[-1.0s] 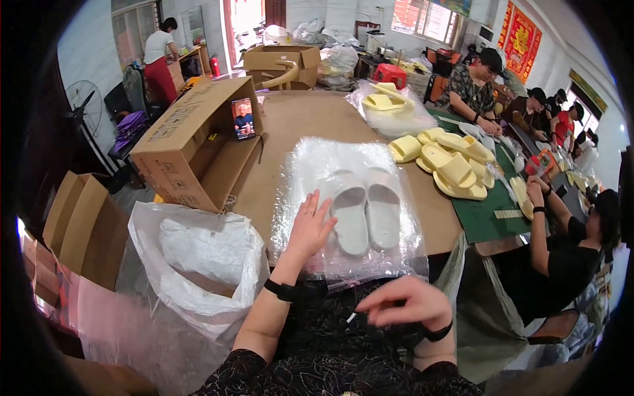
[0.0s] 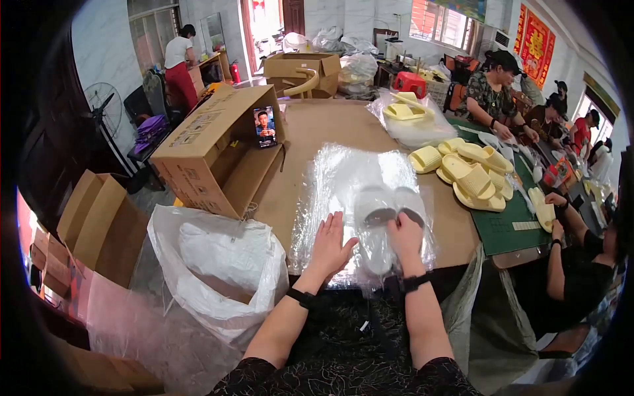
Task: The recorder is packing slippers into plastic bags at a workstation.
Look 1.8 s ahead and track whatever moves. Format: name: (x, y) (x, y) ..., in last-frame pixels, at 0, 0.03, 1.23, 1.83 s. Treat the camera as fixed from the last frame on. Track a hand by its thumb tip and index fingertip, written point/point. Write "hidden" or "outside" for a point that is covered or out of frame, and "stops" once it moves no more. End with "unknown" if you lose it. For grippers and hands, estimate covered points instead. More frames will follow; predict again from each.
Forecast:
right hand: (391, 220)/(398, 224) (394, 224)/(401, 227) (483, 252)/(481, 251) (471, 182)/(479, 180)

